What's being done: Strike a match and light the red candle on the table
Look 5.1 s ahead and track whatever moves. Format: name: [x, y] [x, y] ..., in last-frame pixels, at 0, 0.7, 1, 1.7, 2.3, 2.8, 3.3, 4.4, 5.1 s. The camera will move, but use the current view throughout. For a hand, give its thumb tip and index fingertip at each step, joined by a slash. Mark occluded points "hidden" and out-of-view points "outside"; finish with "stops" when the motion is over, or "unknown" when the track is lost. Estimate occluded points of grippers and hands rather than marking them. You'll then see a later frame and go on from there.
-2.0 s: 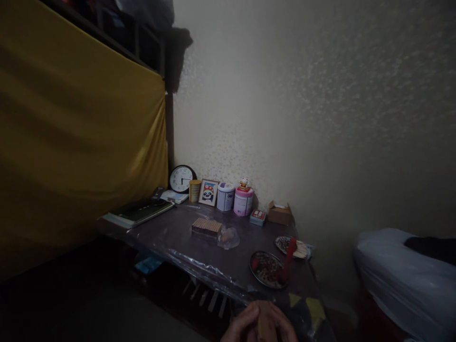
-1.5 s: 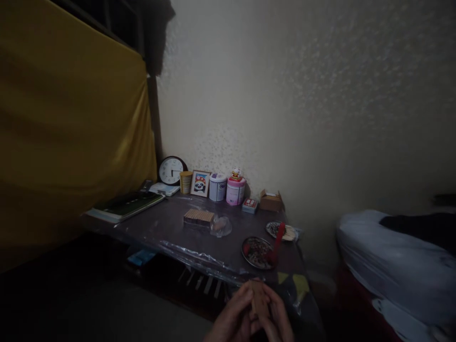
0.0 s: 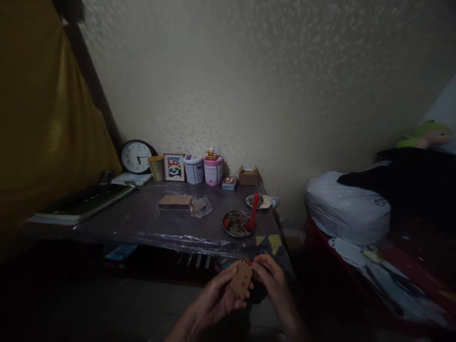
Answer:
small brown matchbox: [242, 279] [239, 279] [239, 280] [240, 284] [239, 288] [237, 286] [238, 279] [233, 265] [233, 264]
wooden matchstick: hidden hidden hidden hidden hidden hidden [255, 256] [250, 265] hidden
left hand: [236, 267]/[248, 263] [235, 267]/[248, 268] [235, 268]/[248, 268] [238, 270]/[250, 273] [238, 272]/[247, 276] [238, 273]/[247, 274] [233, 268]/[243, 257] [227, 258]/[230, 244] [228, 259]/[230, 244]
right hand: [253, 262]/[255, 265] [252, 267]/[249, 271] [252, 267]/[249, 271] [250, 271]/[247, 276] [249, 274]/[250, 282] [251, 274]/[251, 282] [261, 260]/[255, 260] [251, 267]/[251, 270] [243, 279]/[244, 287]

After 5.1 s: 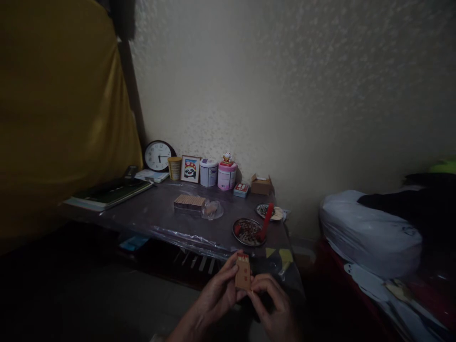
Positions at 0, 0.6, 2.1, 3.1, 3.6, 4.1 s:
left hand: [238, 267]/[241, 252] [239, 267]/[243, 258] [243, 269]/[245, 266] [252, 285]/[250, 274] [252, 287]/[253, 275] [248, 283]/[247, 272]
right hand: [253, 290]/[253, 298] [253, 288]/[253, 296] [258, 283]/[259, 287] unknown

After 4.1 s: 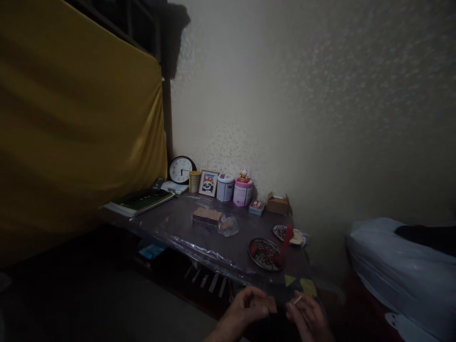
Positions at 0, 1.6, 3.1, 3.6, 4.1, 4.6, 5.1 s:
wooden matchstick: [297, 300] hidden hidden hidden hidden hidden [277, 302]
left hand: [267, 312]/[265, 299] [265, 308]/[265, 304] [261, 308]/[264, 297] [262, 306]/[265, 296] stops

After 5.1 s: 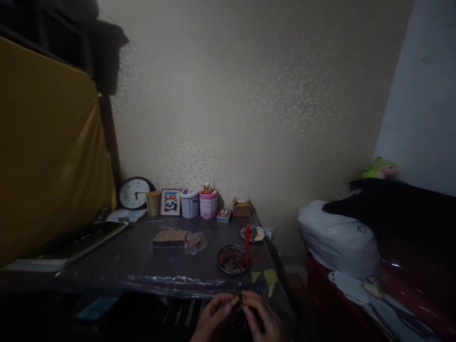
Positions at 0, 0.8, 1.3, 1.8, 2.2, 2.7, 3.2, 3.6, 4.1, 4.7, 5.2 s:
small brown matchbox: [236, 301] [228, 292] [229, 293] [230, 292] [230, 291] [229, 291] stops
wooden matchstick: [242, 300] hidden hidden [236, 293] [236, 289] [238, 286] [237, 285] [241, 282] [242, 287] [245, 281] [238, 282]
left hand: [229, 307]/[232, 301] [224, 298]/[229, 292] [223, 299]/[226, 289] [226, 300]/[229, 288] [225, 298]/[228, 288] [223, 295]/[227, 289] [223, 294]/[227, 287] stops
right hand: [248, 308]/[242, 306] [239, 295]/[233, 296] [239, 298]/[234, 297] [241, 297]/[236, 297] [242, 296]/[237, 295] [244, 293]/[239, 291] [243, 291]/[238, 289] [249, 286]/[243, 287] [248, 293]/[241, 289] [251, 284]/[248, 287] [247, 289]/[241, 290]

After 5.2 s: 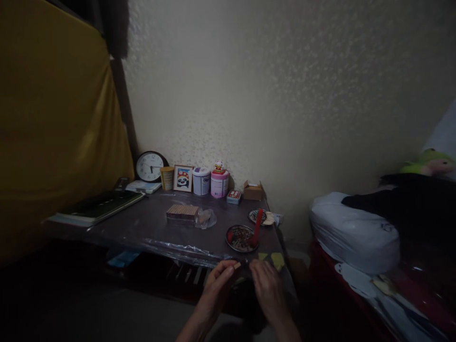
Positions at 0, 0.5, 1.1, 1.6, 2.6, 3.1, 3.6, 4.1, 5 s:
wooden matchstick: [248, 263] [269, 254] [274, 241] [273, 231] [270, 213] stops
right hand: [256, 271]/[250, 271] [278, 258]/[277, 258] [284, 243]/[281, 245] [280, 231]/[280, 232] [277, 214]/[277, 215] stops

